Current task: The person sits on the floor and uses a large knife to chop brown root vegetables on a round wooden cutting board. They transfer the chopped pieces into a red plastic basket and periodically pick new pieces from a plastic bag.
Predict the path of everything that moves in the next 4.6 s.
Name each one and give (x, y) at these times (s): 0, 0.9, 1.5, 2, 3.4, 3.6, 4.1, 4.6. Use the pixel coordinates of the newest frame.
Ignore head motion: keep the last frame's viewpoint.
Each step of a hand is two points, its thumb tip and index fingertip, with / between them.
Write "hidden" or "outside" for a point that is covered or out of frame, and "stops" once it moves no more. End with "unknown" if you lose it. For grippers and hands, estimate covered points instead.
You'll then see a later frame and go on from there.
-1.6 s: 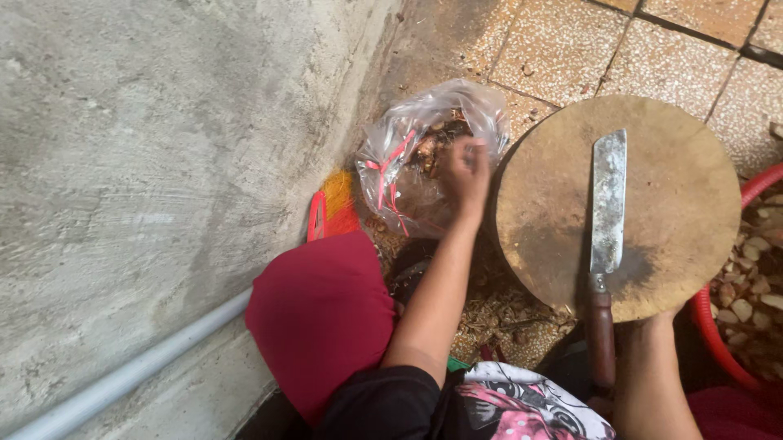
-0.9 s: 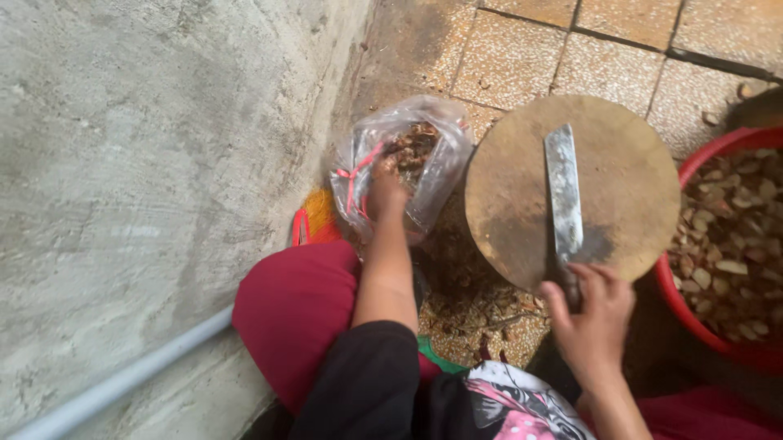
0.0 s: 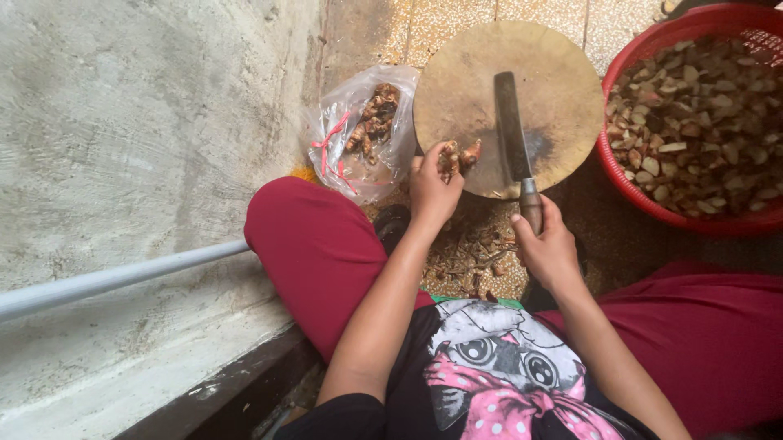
large knife with wooden handle: (519, 153) (464, 160) (463, 166) (476, 160) (506, 152) (526, 150) (488, 153) (531, 118)
knobby brown root: (455, 159) (447, 182) (447, 184) (448, 170) (455, 146) (487, 162) (462, 164) (466, 176)
left hand: (457, 176)/(446, 146) (445, 174)/(447, 178) (446, 174)/(449, 181) (438, 178)/(448, 159) (446, 159)/(445, 134) (482, 176)/(483, 144) (444, 171)/(446, 157) (452, 183)/(456, 162)
right hand: (515, 217)/(531, 197) (490, 230)/(507, 200) (488, 225)/(507, 194) (498, 216)/(512, 204) (510, 223)/(525, 220) (530, 211)/(548, 208) (506, 219)/(522, 207) (534, 200)/(552, 185)

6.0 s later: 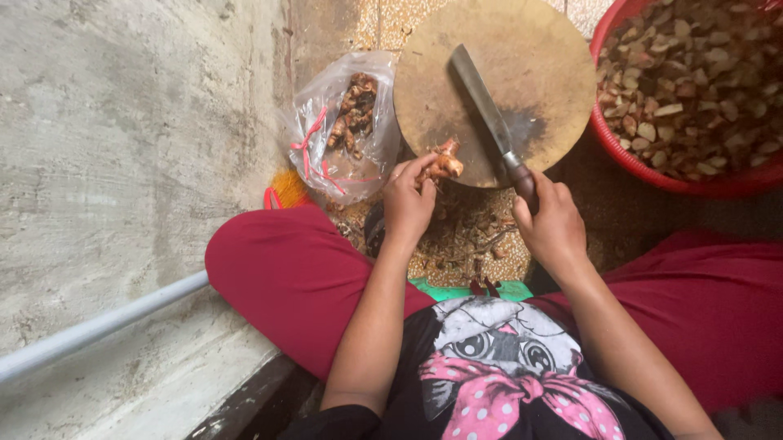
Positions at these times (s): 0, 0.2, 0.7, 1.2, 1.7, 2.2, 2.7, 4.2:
large knife with wooden handle: (494, 125) (467, 135) (513, 117) (490, 114) (466, 151) (475, 169) (479, 161) (501, 134)
knobby brown root: (442, 164) (446, 172) (456, 167) (453, 167) (449, 179) (406, 218) (409, 184) (484, 157)
left hand: (425, 181)/(429, 156) (429, 182)/(434, 158) (439, 185)/(443, 161) (438, 185)/(443, 160) (453, 191)/(422, 163) (425, 206)/(418, 198) (424, 164)/(440, 158) (477, 172)/(471, 155)
right hand: (517, 200)/(531, 170) (501, 206)/(512, 194) (511, 206)/(520, 194) (511, 204)/(516, 190) (503, 196)/(498, 216) (492, 217)/(490, 222) (487, 207)/(488, 220) (514, 209)/(534, 188)

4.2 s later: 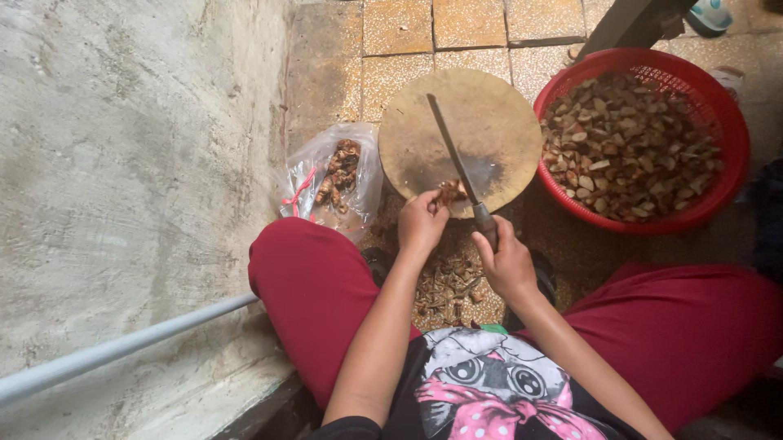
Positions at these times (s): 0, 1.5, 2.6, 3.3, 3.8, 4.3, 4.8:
large knife with wooden handle: (460, 171) (515, 160) (421, 185) (419, 189) (462, 181) (463, 159) (467, 159)
knobby brown root: (449, 193) (428, 186) (414, 205) (415, 203) (426, 189) (436, 191) (449, 189)
left hand: (444, 206)/(438, 192) (427, 204)/(425, 193) (427, 218)/(421, 211) (426, 216)/(420, 212) (409, 196)/(416, 185) (426, 192)/(426, 187) (435, 188)/(431, 191)
right hand: (477, 235)/(493, 216) (528, 202)/(525, 212) (452, 237)/(459, 239) (453, 233)/(460, 238) (470, 233)/(492, 226) (474, 227)/(488, 218) (483, 216)/(492, 216)

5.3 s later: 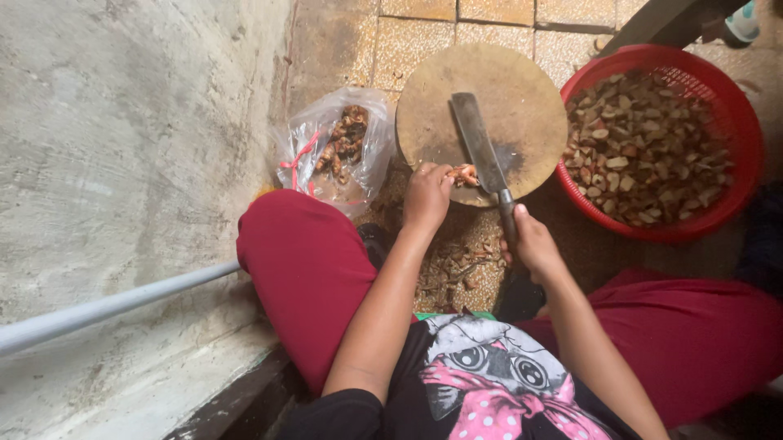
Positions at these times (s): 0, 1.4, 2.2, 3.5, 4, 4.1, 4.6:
large knife with wooden handle: (487, 165) (484, 174) (474, 174) (489, 178) (478, 158) (482, 156) (481, 173)
left hand: (452, 176)/(451, 166) (457, 184)/(466, 175) (463, 190)/(468, 185) (477, 187)/(480, 184) (472, 174)/(475, 173) (473, 174)/(477, 173) (511, 131)/(503, 105)
right hand: (514, 207)/(504, 226) (509, 208)/(496, 225) (496, 218)/(502, 227) (511, 231)/(522, 241) (493, 208)/(505, 216) (495, 209)/(507, 218) (492, 214)/(506, 223)

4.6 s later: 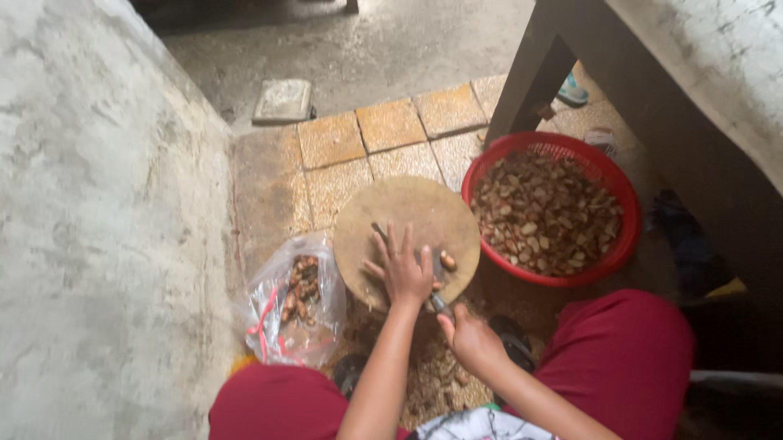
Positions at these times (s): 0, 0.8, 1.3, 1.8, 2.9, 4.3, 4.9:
large knife with wooden handle: (417, 281) (411, 277) (415, 279) (415, 271) (483, 233) (399, 236) (388, 227)
left hand: (427, 240)/(412, 219) (411, 252)/(413, 241) (429, 241)/(384, 222) (419, 244)/(380, 232) (448, 257)/(431, 250) (325, 292)/(320, 283) (334, 309)/(330, 307)
right hand: (441, 314)/(458, 315) (435, 314)/(453, 313) (433, 317)/(451, 315) (439, 308)/(450, 313) (520, 288)/(500, 302) (415, 281)/(430, 258) (399, 269)/(413, 241)

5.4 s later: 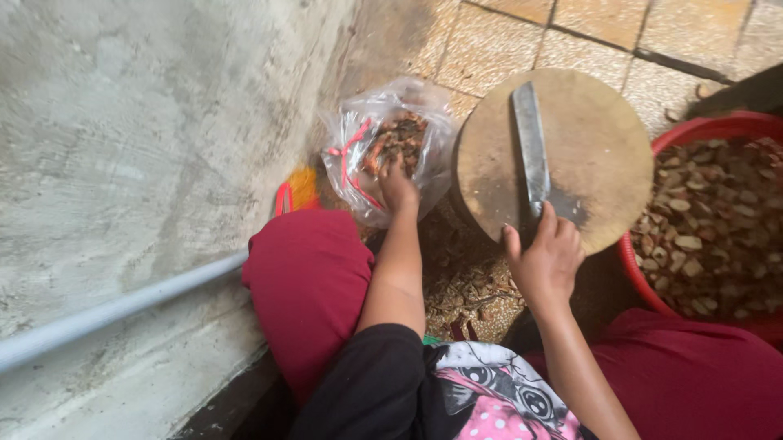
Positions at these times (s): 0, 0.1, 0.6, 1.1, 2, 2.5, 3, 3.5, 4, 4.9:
large knife with wooden handle: (535, 171) (533, 166) (532, 155) (601, 187) (538, 204) (518, 205) (564, 207) (534, 229) (574, 201) (551, 214)
elongated reddish-brown root: hidden (379, 151) (370, 162) (451, 152) (512, 232) (501, 229) (494, 220) (550, 231) (528, 232) (526, 226)
left hand: (402, 173)/(398, 156) (394, 161)/(384, 147) (380, 153)/(379, 167) (457, 166)/(465, 155) (496, 217)/(490, 226) (496, 216)/(483, 217) (487, 221)/(485, 207) (531, 239)/(533, 218) (511, 237)/(515, 221) (506, 230)/(521, 212)
right hand: (510, 230)/(551, 203) (508, 228)/(547, 201) (520, 221)/(546, 196) (556, 255)/(601, 227) (538, 275)/(550, 246) (535, 265)/(545, 235) (570, 258)/(576, 230) (527, 282)/(551, 251) (557, 276)/(578, 249) (555, 263)/(567, 236)

